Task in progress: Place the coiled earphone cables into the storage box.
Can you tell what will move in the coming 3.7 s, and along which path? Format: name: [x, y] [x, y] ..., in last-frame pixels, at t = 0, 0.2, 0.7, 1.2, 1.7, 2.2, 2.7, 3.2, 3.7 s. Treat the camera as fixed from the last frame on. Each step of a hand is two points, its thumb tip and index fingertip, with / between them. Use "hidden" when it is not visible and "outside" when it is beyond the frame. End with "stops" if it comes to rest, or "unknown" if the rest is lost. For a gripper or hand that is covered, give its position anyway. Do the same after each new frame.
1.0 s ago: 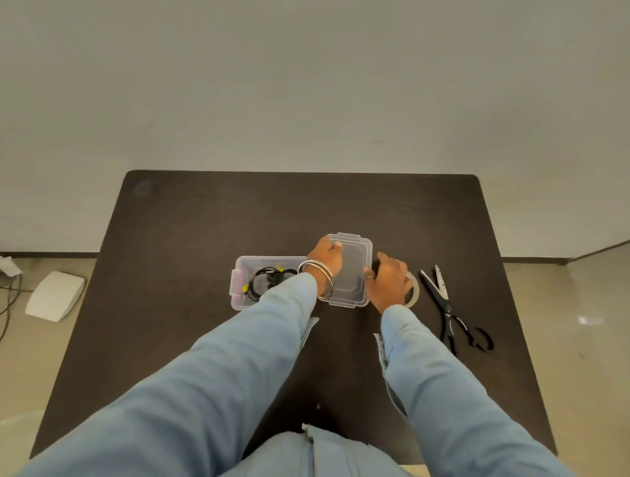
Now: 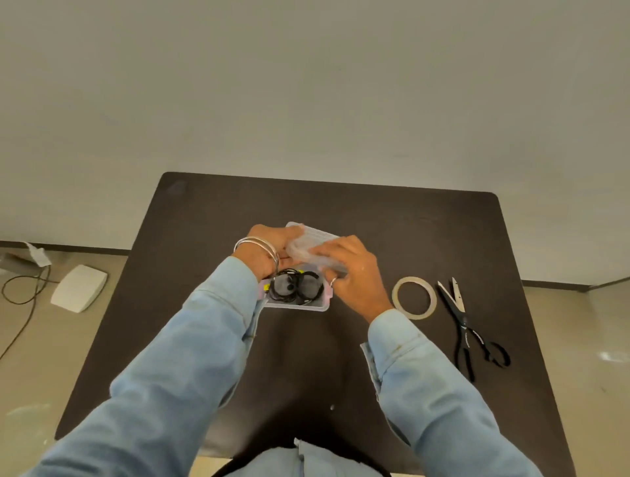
clear plastic lid: [317, 248] [293, 261] [295, 275] [294, 282] [294, 282] [293, 281] [365, 248] [457, 218] [461, 215]
clear storage box with red latches: [295, 286] [295, 286] [295, 286] [293, 286] [293, 286] [293, 286] [365, 253] [457, 222] [460, 219]
left hand: [307, 227]/[299, 237] [273, 256]/[274, 255] [260, 276]/[263, 264] [256, 279]/[262, 262] [257, 279]/[250, 274] [257, 276]/[253, 280] [326, 251]/[327, 241] [423, 211]/[424, 218] [410, 285]/[396, 273]
right hand: [323, 268]/[313, 249] [300, 267]/[308, 250] [318, 282]/[325, 272] [323, 286]/[328, 278] [325, 285]/[329, 283] [330, 282]/[337, 280] [401, 267]/[399, 252] [484, 233]/[487, 223] [447, 293]/[466, 279]

